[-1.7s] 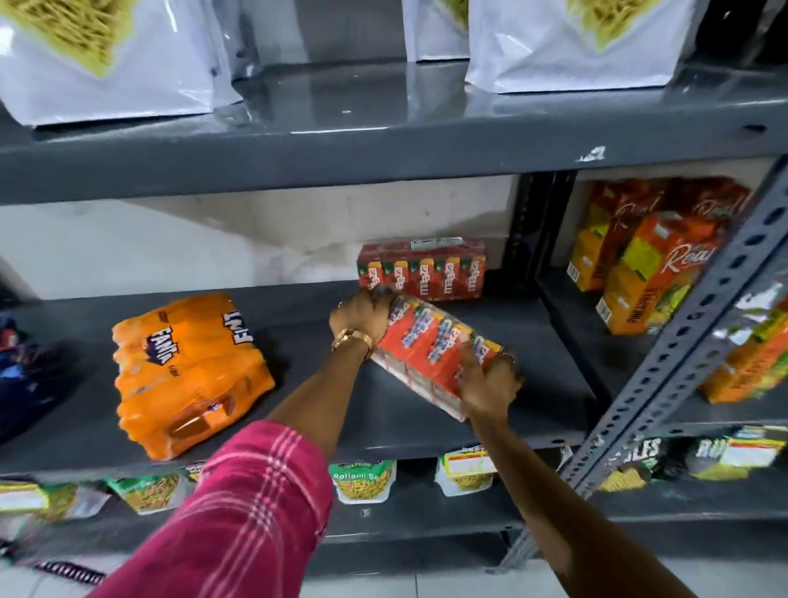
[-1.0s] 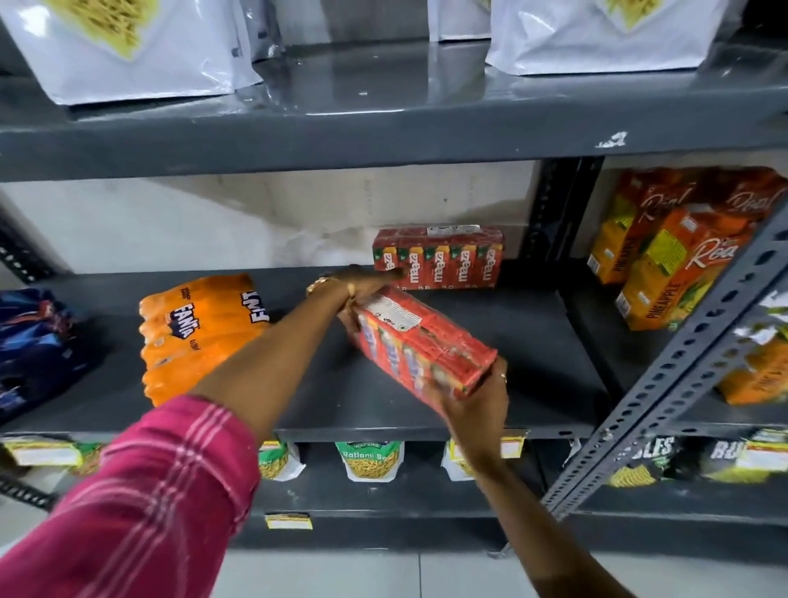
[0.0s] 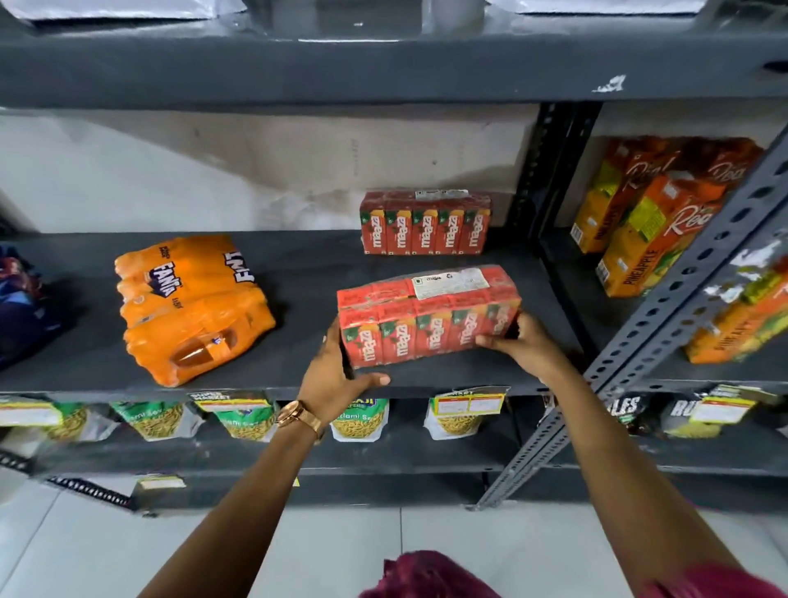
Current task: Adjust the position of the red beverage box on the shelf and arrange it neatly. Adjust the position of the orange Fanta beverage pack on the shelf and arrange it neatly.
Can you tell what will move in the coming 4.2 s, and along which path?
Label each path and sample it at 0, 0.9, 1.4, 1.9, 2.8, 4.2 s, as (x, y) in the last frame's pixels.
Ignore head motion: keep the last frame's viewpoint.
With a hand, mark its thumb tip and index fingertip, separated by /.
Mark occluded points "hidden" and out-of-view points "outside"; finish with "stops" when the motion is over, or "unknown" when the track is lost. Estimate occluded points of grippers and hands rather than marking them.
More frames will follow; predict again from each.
red Maaza juice carton pack: (428, 316) (445, 344) (449, 343) (482, 346) stops
orange Fanta bottle pack: (191, 306) (191, 306) (191, 306) (191, 306) (166, 288) (195, 317)
left hand: (391, 378)/(354, 322) (400, 384)/(358, 338) (399, 387)/(362, 338) (242, 373)/(243, 320) (104, 260)/(130, 264) (134, 388)/(122, 338)
right hand: (474, 343)/(483, 319) (502, 388)/(517, 363) (503, 385)/(518, 365) (352, 403)/(367, 387) (125, 343)/(229, 276) (214, 381)/(255, 340)

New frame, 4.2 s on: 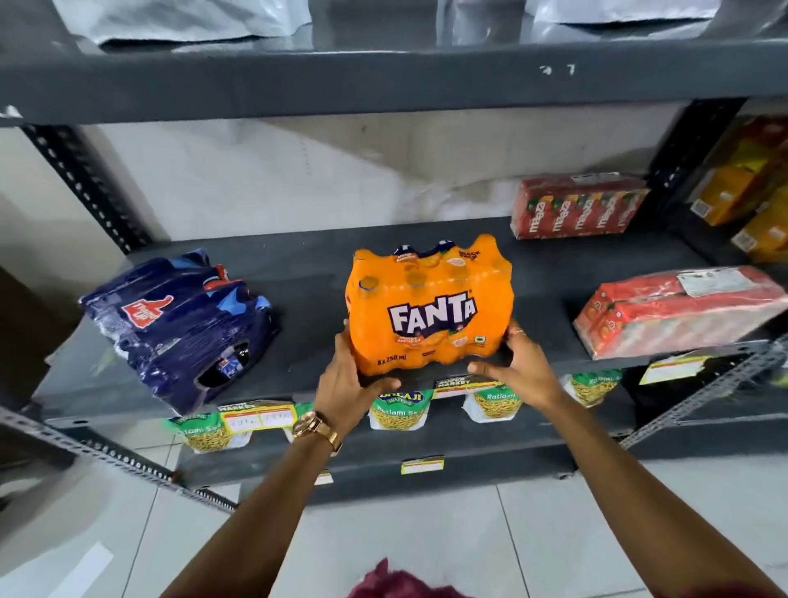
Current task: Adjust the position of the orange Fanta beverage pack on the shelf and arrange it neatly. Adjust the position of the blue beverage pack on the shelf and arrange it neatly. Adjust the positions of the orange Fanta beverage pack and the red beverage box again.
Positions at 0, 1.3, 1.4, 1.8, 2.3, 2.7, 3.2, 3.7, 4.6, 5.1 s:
blue Thums Up bottle pack: (179, 328) (179, 328) (220, 325) (230, 325) (229, 295) (237, 301) (240, 304) (213, 331) (193, 333) (146, 338)
left hand: (402, 380)/(356, 335) (216, 287)/(214, 255) (158, 266)/(142, 251) (159, 247)/(141, 286) (104, 277)/(122, 289) (93, 283)/(131, 282) (172, 372)/(125, 321) (132, 394)/(107, 363) (123, 405)/(83, 370) (135, 417)/(46, 394)
right hand: (466, 366)/(483, 326) (309, 403)/(329, 381) (217, 377)/(258, 361) (175, 318)/(231, 325) (177, 344)/(234, 263) (271, 306)/(255, 346) (258, 344)/(280, 322) (237, 407)/(267, 365) (238, 397)/(269, 364) (251, 386)/(273, 356)

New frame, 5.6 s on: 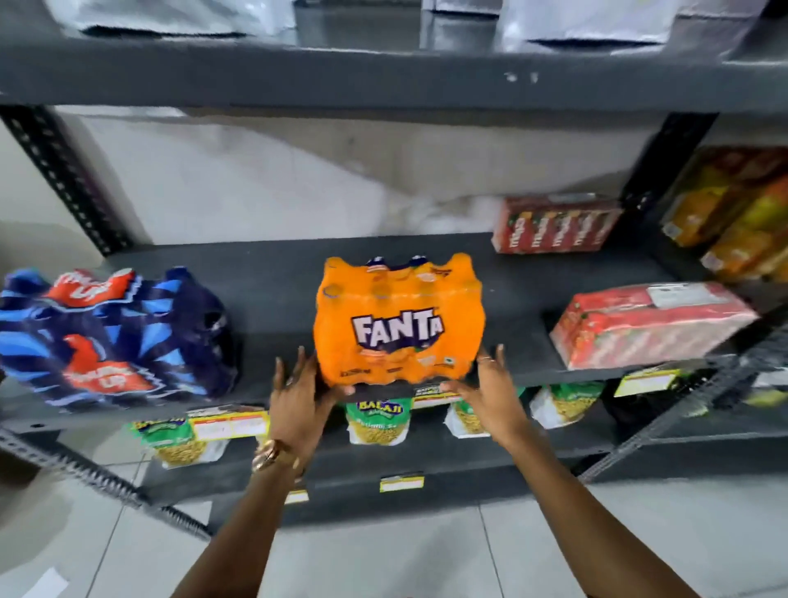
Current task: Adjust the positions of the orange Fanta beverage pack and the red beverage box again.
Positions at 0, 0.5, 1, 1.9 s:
red Maaza juice carton pack: (650, 324) (650, 324) (650, 324) (568, 328)
orange Fanta bottle pack: (399, 321) (387, 323) (379, 319) (379, 319)
left hand: (356, 381)/(323, 353) (340, 387)/(324, 375) (397, 394)/(337, 354) (601, 361)/(589, 345)
right hand: (436, 384)/(455, 346) (436, 382)/(452, 351) (499, 364)/(507, 332) (684, 356)/(690, 342)

